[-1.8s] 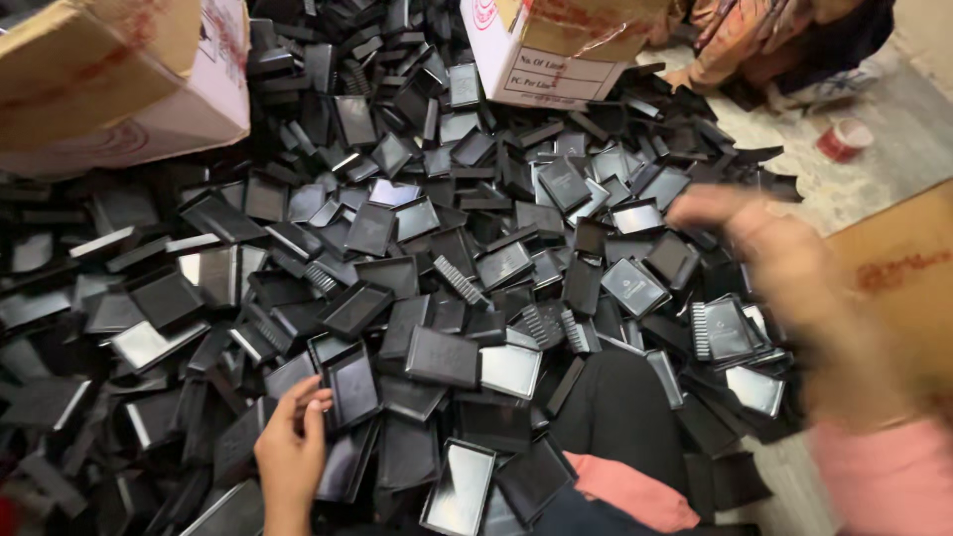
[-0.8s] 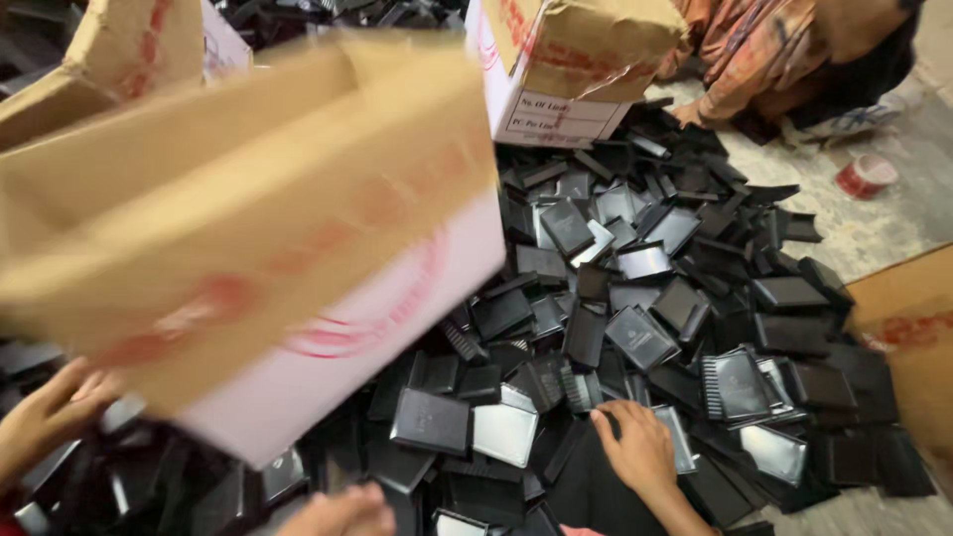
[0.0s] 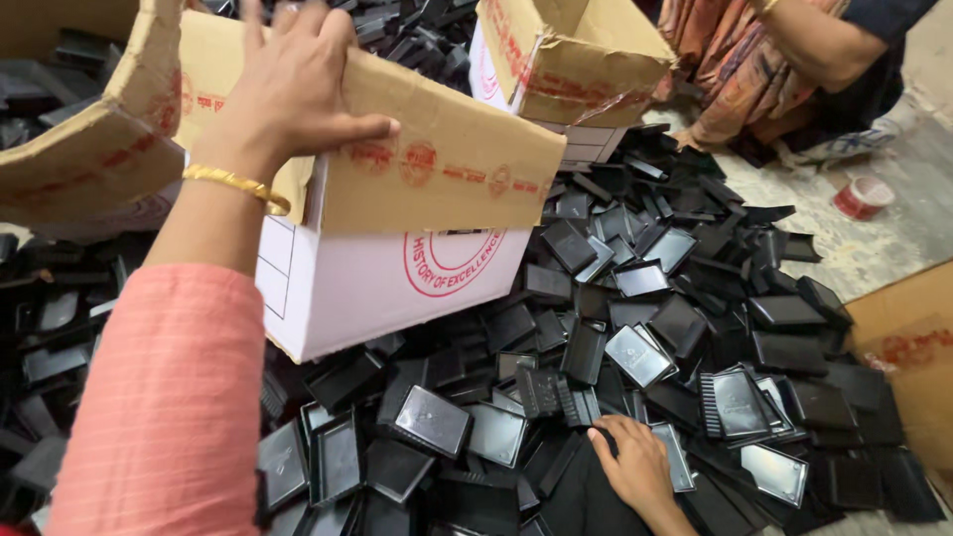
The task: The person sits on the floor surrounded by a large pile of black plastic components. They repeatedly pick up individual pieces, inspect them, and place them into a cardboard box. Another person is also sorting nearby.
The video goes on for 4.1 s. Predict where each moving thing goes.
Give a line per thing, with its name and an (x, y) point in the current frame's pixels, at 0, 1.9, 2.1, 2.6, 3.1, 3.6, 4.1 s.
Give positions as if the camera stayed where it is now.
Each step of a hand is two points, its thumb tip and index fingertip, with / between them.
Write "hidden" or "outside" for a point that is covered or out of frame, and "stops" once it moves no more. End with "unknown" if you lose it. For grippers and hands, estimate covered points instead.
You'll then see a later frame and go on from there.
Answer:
white and brown cardboard box: (380, 194) (391, 85) (392, 113) (394, 213) (481, 363) (594, 289) (587, 110)
left hand: (403, 113)/(342, 59) (389, 183)/(403, 174) (404, 227)/(419, 214) (445, 362)/(455, 343) outside/(589, 498) outside/(668, 492) (469, 253)/(500, 231)
right hand: (585, 428)/(594, 413) (366, 13)/outside (356, 64)/(333, 17) (392, 133)/(365, 102) (595, 535)/(518, 452) (650, 511)/(618, 414) (721, 276)/(778, 199)

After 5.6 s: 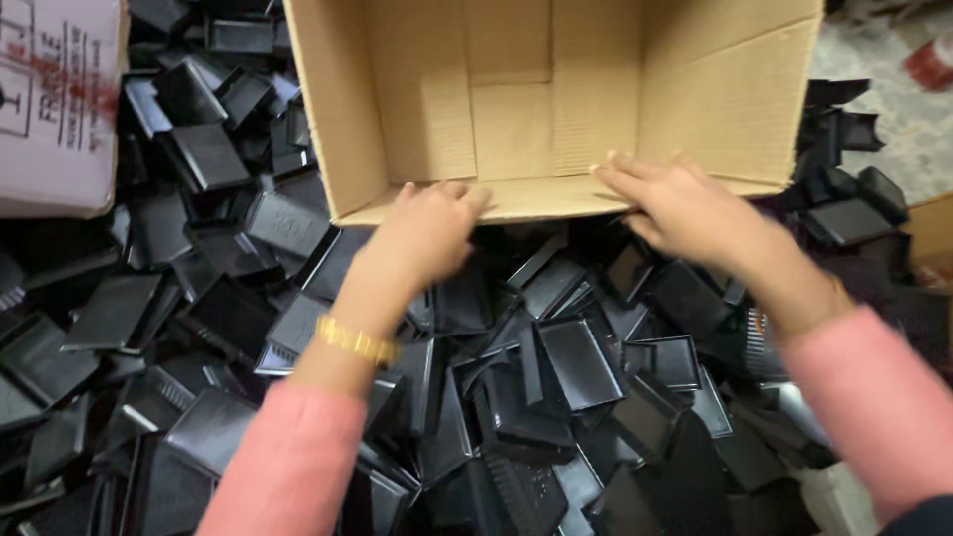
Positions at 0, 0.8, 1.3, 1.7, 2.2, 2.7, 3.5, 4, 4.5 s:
white and brown cardboard box: (551, 97) (562, 310) stops
black ribbed plastic case: hidden hidden (412, 320) outside outside outside hidden hidden hidden
black ribbed plastic case: hidden hidden hidden hidden hidden hidden (439, 361) (524, 495) outside
left hand: (467, 242)/(483, 200) (469, 334)/(431, 305) (465, 331)/(429, 285) outside/(453, 523) outside/(504, 529) outside (484, 379)/(452, 336) (510, 516)/(477, 430) outside/(436, 470)
right hand: (634, 222)/(602, 178) (582, 404)/(571, 365) (670, 448)/(669, 422) (622, 520)/(645, 453) outside outside (543, 492)/(540, 435) outside/(548, 464) outside/(527, 491)

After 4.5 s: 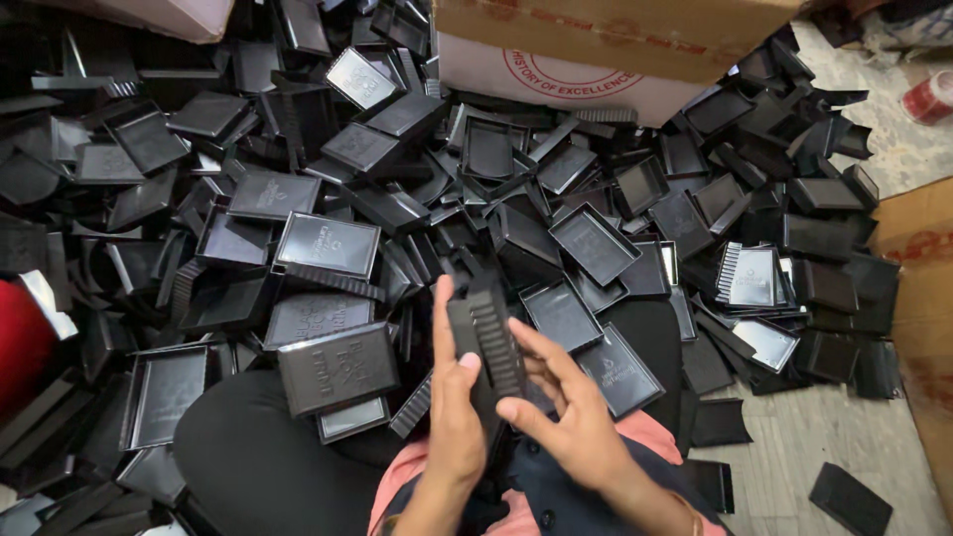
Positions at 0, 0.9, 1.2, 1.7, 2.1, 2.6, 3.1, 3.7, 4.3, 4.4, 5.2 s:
black ribbed plastic case: (487, 350) (506, 375) (524, 178) hidden hidden hidden hidden hidden hidden hidden hidden
black ribbed plastic case: hidden hidden hidden hidden (471, 320) (529, 362) (543, 376) (530, 396) (513, 429) (518, 418) hidden
black embossed plastic case: (338, 368) (338, 368) (338, 368) (338, 368) (338, 368) (338, 368) (338, 368) (338, 368) (338, 368) (338, 368) (337, 317)
left hand: (472, 361)/(448, 281) (495, 354)/(454, 349) (467, 356)/(440, 318) (515, 415)/(492, 347) (488, 362)/(478, 310) (474, 367)/(521, 352) (504, 362)/(500, 326) (435, 345)/(470, 303) (456, 345)/(490, 341) (473, 355)/(470, 367) (385, 311)/(357, 264)
right hand: (504, 412)/(516, 329) (536, 413)/(521, 374) (575, 217)/(574, 211) (515, 311)/(498, 256) (512, 414)/(516, 356) (541, 393)/(574, 321) (543, 386)/(563, 319) (560, 415)/(552, 336) (543, 448)/(506, 406) (556, 434)/(520, 404) (447, 312)/(435, 257)

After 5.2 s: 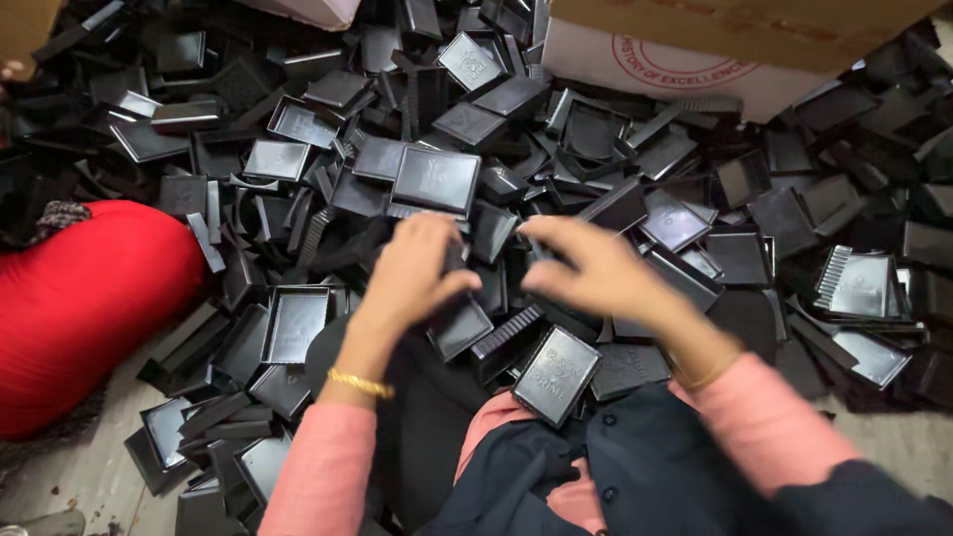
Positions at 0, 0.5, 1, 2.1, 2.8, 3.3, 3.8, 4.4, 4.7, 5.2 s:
black embossed plastic case: (439, 275) (373, 291) (452, 356) (580, 349) (596, 373) (676, 85) hidden hidden hidden hidden
black ribbed plastic case: hidden hidden hidden hidden hidden hidden (540, 268) (563, 344) (563, 361) (556, 371)
left hand: (475, 279)/(453, 233) (329, 253)/(363, 230) (382, 314)/(400, 282) (547, 311)/(559, 270) (585, 322)/(558, 315) (527, 294)/(514, 277) (529, 284)/(524, 269) (508, 287)/(539, 283) (521, 294)/(558, 290) (525, 302)/(517, 321)
right hand: (537, 283)/(528, 232) (557, 403)/(543, 353) (477, 351)/(499, 273) (585, 384)/(607, 319) (618, 389)/(584, 357) (694, 178)/(683, 158) (645, 226)/(650, 190) (583, 381)/(597, 309) (573, 386)/(573, 326) (578, 397)/(568, 371)

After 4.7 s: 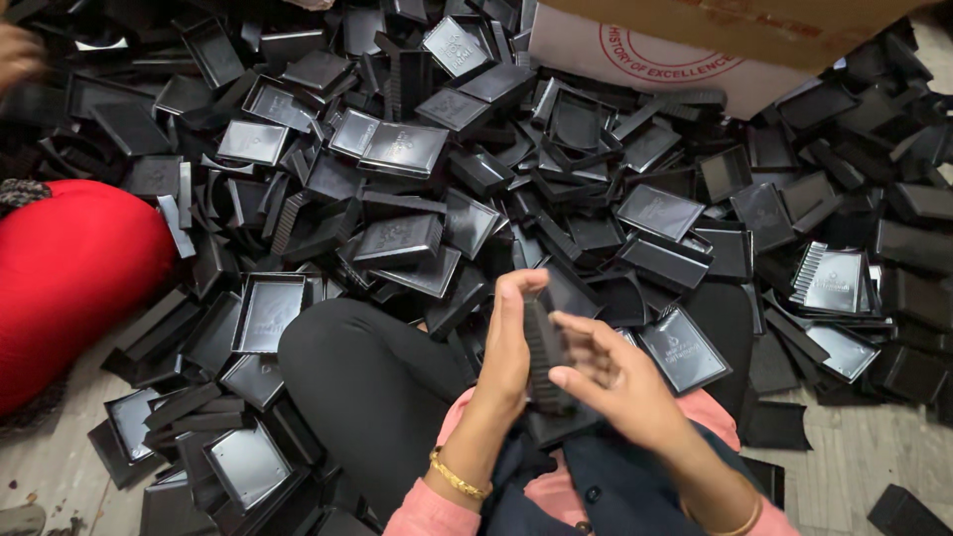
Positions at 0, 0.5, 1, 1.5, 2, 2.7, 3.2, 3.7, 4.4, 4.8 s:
black embossed plastic case: (398, 238) (398, 238) (406, 246) (293, 315) (453, 327) (476, 359) hidden hidden hidden hidden
black ribbed plastic case: hidden hidden hidden (398, 231) (398, 231) (398, 231) (414, 230) (451, 305) (548, 343) (524, 316)
left hand: (504, 286)/(541, 283) (508, 295)/(499, 314) (434, 271)/(420, 230) (243, 332)/(285, 278) (401, 301)/(438, 276) (405, 296)/(436, 322) (407, 227)/(398, 208) (409, 286)/(432, 250) (501, 268)/(515, 283) (458, 261)/(474, 276)
right hand: (555, 379)/(556, 320) (559, 391)/(550, 365) (702, 138)/(670, 147) (433, 339)/(444, 301) (492, 357)/(496, 298) (509, 385)/(523, 356) (500, 212)/(510, 185) (555, 311)/(573, 255) (568, 358)/(565, 324) (567, 329)/(582, 314)

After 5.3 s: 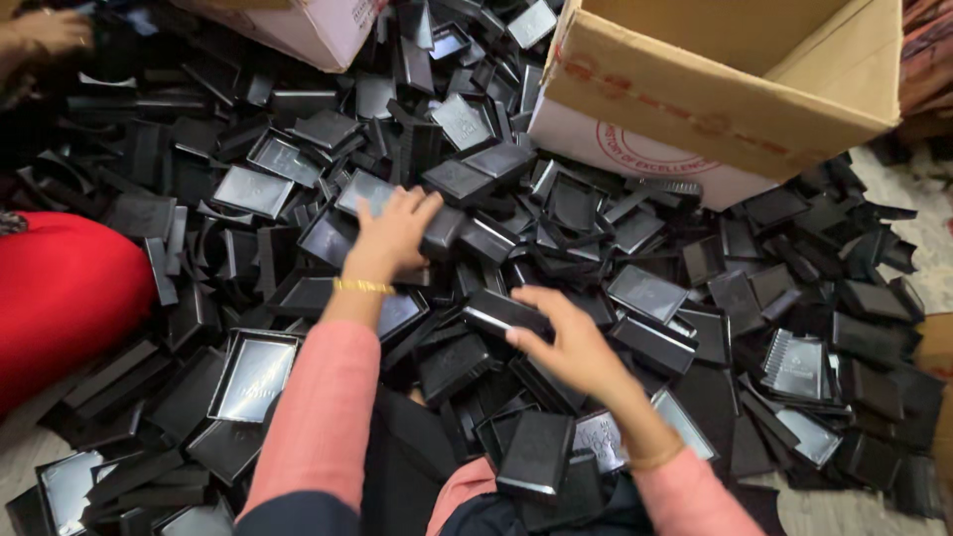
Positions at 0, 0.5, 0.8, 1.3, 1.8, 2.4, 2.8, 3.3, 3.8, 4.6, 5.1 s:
black plastic case with logo: (424, 220) (529, 372) (548, 385) (562, 383) (537, 409) (522, 415) hidden hidden hidden hidden hidden
black ribbed plastic case: hidden hidden hidden hidden hidden hidden (364, 322) (424, 360) (480, 383) (507, 401) hidden
left hand: (427, 263)/(446, 192) (518, 355)/(521, 307) (498, 342)/(517, 324) (517, 352)/(514, 323) (507, 357)/(535, 333) (501, 359)/(480, 381) (418, 339)/(403, 338) (398, 360)/(391, 320) (437, 335)/(467, 308) (462, 332)/(450, 359) (437, 285)/(422, 239)
right hand: (516, 333)/(523, 289) (528, 418)/(554, 334) (544, 419)/(574, 349) (555, 418)/(590, 353) (545, 432)/(553, 369) (531, 446)/(534, 414) (627, 214)/(613, 203) (494, 315)/(487, 285) (508, 427)/(523, 378) (524, 423)/(546, 404) (560, 311)/(503, 266)

